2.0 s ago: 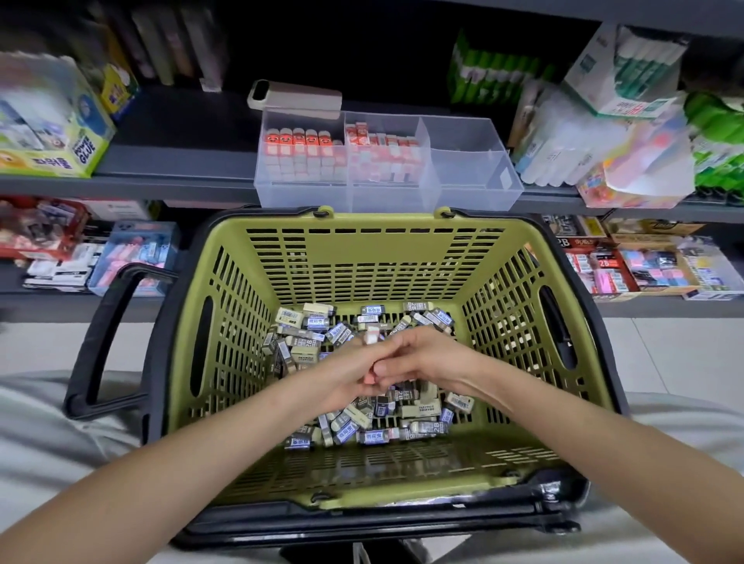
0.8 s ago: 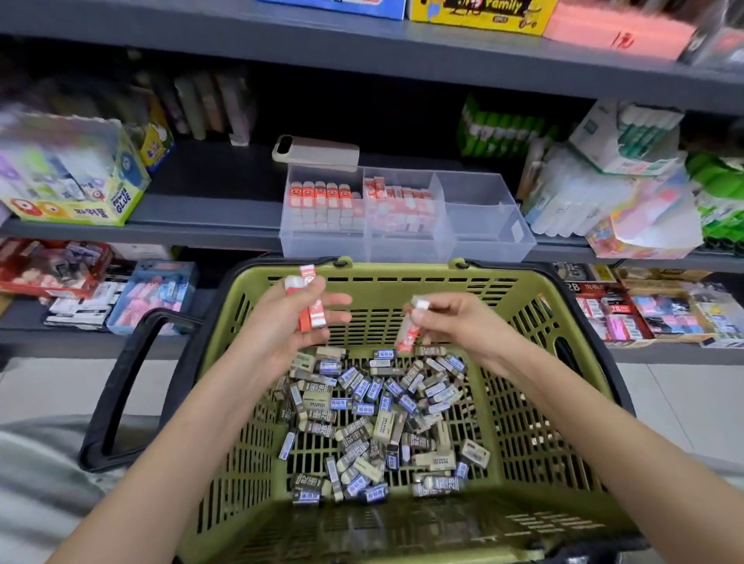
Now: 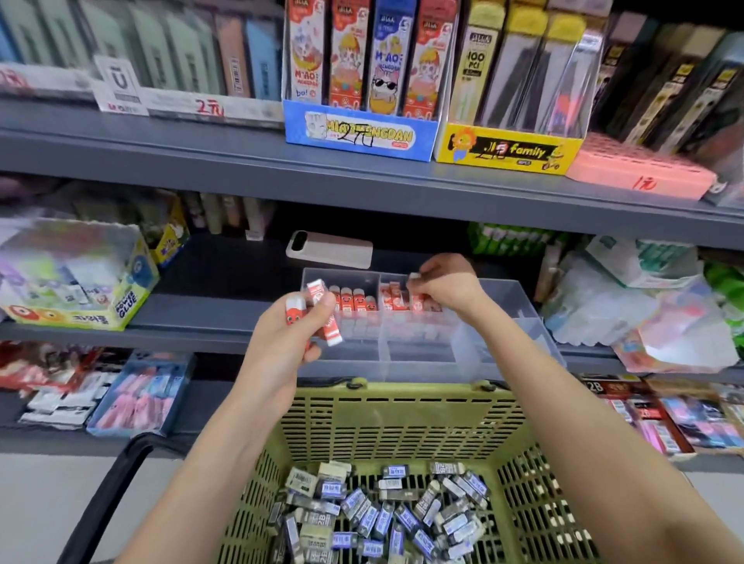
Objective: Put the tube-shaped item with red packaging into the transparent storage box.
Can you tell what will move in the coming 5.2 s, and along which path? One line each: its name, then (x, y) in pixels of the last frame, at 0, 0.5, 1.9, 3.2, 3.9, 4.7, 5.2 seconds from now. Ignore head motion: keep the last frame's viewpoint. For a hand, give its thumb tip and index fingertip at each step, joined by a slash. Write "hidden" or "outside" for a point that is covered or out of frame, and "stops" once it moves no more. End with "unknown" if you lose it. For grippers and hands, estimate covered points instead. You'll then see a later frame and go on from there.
red-wrapped tube eraser: (324, 312) (354, 303) (383, 302) (395, 299) hidden hidden hidden
red-wrapped tube eraser: (296, 314) (314, 303) hidden (371, 305) (369, 305) (375, 292) (380, 282)
left hand: (334, 293)/(334, 298) (358, 285)/(345, 290) (381, 284)/(387, 285) (366, 292)/(378, 283) (377, 287)/(375, 284) (375, 277)/(376, 261) (366, 300)/(365, 291)
right hand: (405, 282)/(415, 278) (382, 294)/(387, 298) (382, 306)/(383, 314) (398, 277)/(397, 287) (434, 290)/(429, 304) (392, 275)/(388, 269) (378, 276)/(378, 259)

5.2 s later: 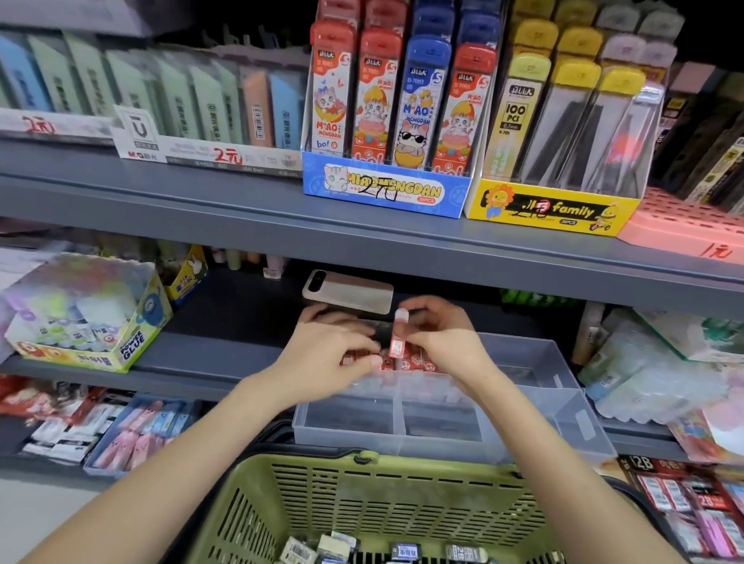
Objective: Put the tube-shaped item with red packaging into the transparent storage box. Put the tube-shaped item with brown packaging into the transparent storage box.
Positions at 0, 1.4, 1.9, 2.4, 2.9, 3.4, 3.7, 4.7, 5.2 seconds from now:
red-wrapped tube eraser: (399, 335) (388, 354) stops
brown 2B tube eraser: hidden hidden outside (254, 510) (262, 518) outside outside outside outside
left hand: (381, 357)/(381, 344) (355, 424)/(356, 405) (353, 551)/(349, 511) (265, 483)/(282, 473) (279, 493)/(292, 480) (334, 551)/(335, 541) (397, 546)/(400, 550) outside outside
right hand: (396, 330)/(397, 311) (421, 554)/(423, 552) outside outside outside outside outside outside outside

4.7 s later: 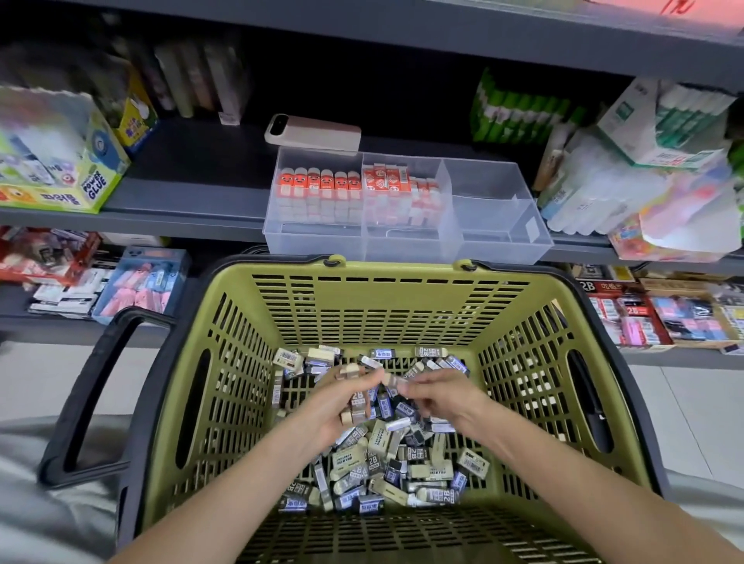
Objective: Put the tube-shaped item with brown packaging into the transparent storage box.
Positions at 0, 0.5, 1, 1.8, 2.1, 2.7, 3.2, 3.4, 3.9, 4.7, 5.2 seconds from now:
brown 2B tube eraser: hidden (457, 376) (425, 341) (286, 234) (279, 232) stops
brown 2B tube eraser: hidden hidden hidden (204, 198) (221, 196) (259, 206) (316, 236) (305, 237) (291, 231) stops
brown 2B tube eraser: hidden hidden hidden (194, 215) (214, 217) (231, 219) (208, 223) (210, 222) (216, 215) (286, 184) (316, 238)
brown 2B tube eraser: hidden hidden hidden hidden hidden hidden (199, 231) (200, 230) (210, 227) (242, 236) (245, 229)
brown 2B tube eraser: (357, 399) (362, 392) (359, 360) (198, 235) (216, 238) (231, 242) (199, 242) (196, 240) (206, 238) (229, 250) (226, 252)
left hand: (392, 373)/(375, 370) (387, 385)/(377, 377) (396, 342)/(382, 334) (201, 173)/(203, 180) (214, 172)/(221, 180) (227, 176)/(231, 181) (199, 195)/(196, 197) (197, 194)/(199, 192) (197, 185)/(206, 189) (221, 196)/(228, 200) (220, 193)/(236, 193)
right hand: (396, 393)/(399, 392) (455, 382)/(456, 374) (416, 341)/(419, 347) (300, 232)/(300, 231) (273, 190)/(275, 208) (260, 215)/(241, 184) (320, 221)/(303, 220) (322, 229)/(312, 224) (281, 198)/(281, 211) (290, 165)/(288, 167) (322, 234)/(317, 225)

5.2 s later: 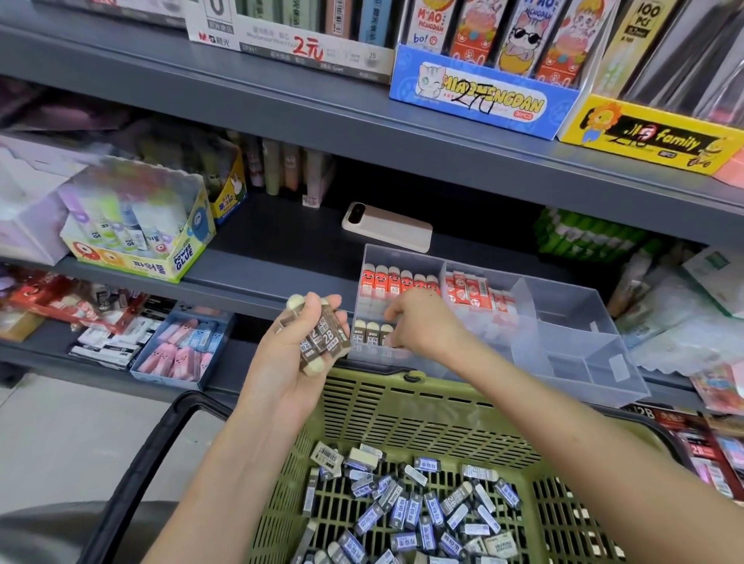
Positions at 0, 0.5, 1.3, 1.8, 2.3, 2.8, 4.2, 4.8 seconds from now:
brown 2B tube eraser: (331, 331) (341, 319) (403, 338) stops
brown 2B tube eraser: (314, 328) (305, 319) (319, 325) (342, 326) (365, 340) (431, 338) (430, 348) (430, 348)
brown 2B tube eraser: (309, 355) (320, 357) (313, 354) (317, 373) (320, 364) (323, 356) (438, 312) (417, 337)
left hand: (316, 294)/(330, 295) (332, 299)/(329, 294) (312, 297)/(312, 303) (349, 304)/(347, 316) (365, 307)/(371, 322) (334, 317)/(352, 309) (383, 329)/(395, 309) (376, 357)/(385, 337)
right hand: (394, 335)/(389, 323) (327, 334)/(336, 303) (403, 331)/(397, 328) (347, 327)/(338, 287) (380, 334)/(363, 311) (425, 322)/(420, 317) (437, 308)/(434, 300) (405, 330)/(406, 318)

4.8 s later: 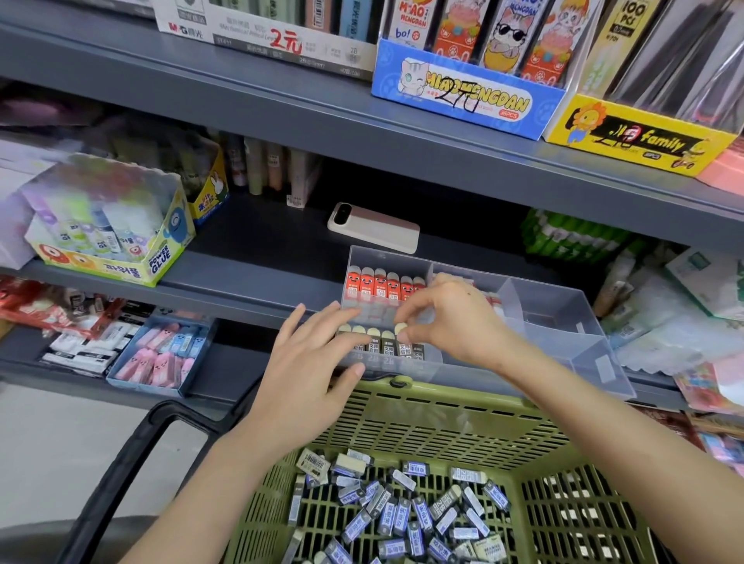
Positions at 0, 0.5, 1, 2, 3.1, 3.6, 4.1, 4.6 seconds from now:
brown 2B tube eraser: (403, 341) (406, 344) (407, 357) stops
brown 2B tube eraser: hidden hidden hidden hidden outside (348, 527) (333, 516) (324, 511)
brown 2B tube erasers: hidden hidden hidden hidden (281, 500) (313, 542) (311, 523) (304, 516)
left hand: (362, 363)/(371, 341) (360, 366)/(371, 341) (359, 367)/(369, 333) (291, 451)/(299, 391) (303, 452)/(316, 428) (375, 478)/(362, 483) (353, 513)/(352, 475) (350, 495)/(350, 467)
right hand: (391, 334)/(392, 322) (398, 329)/(397, 317) (422, 333)/(414, 320) outside/(285, 549) outside/(340, 551) (338, 529)/(353, 482) outside (387, 514)/(390, 473)

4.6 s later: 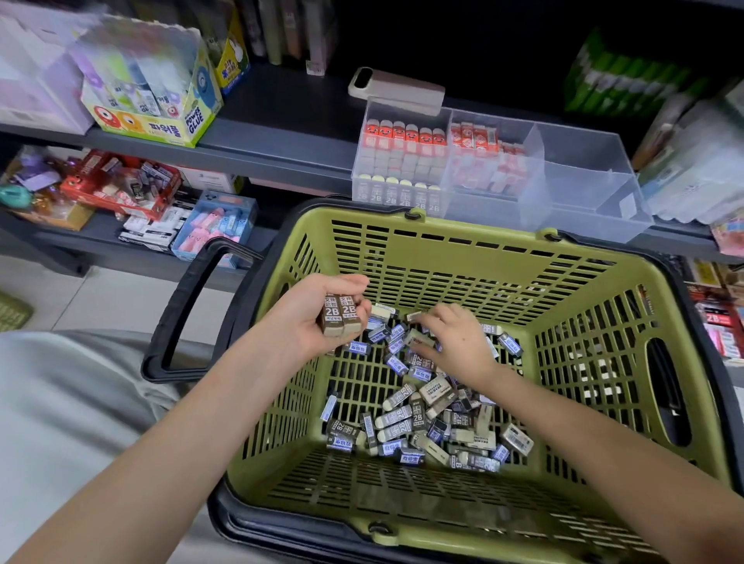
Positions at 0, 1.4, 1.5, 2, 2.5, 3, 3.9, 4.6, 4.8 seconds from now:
brown 2B tube eraser: hidden (408, 264) (407, 256) (426, 166) (366, 185) (364, 179) (358, 164) stops
brown 2B tube eraser: hidden (388, 247) (385, 239) (364, 183) (328, 158) (350, 167) (377, 175) (372, 167) (372, 167)
brown 2B tube eraser: hidden (371, 244) (362, 241) (345, 188) (312, 165) (326, 168) (309, 168) (410, 147) (398, 177)
brown 2B tube eraser: (349, 312) (372, 310) (371, 301) (353, 242) (324, 210) (328, 214) (320, 209) (315, 202) (318, 195)
brown 2B tube erasers: (332, 314) (353, 314) (353, 305) (336, 246) (311, 216) (313, 220) (305, 213) stops
left hand: (369, 298)/(370, 284) (409, 254)/(417, 257) (407, 245)/(413, 247) (376, 181)/(390, 183) (337, 152)/(326, 154) (362, 171)/(358, 167) (298, 135)/(316, 171) (323, 155)/(317, 176) (323, 184)/(319, 169)
right hand: (408, 347)/(411, 319) (375, 272)/(388, 243) (364, 267)/(381, 231) (424, 150)/(421, 134) (365, 179)/(369, 181) (343, 142)/(341, 155) (383, 159)/(383, 172) (422, 144)/(420, 127) (412, 174)/(403, 162)

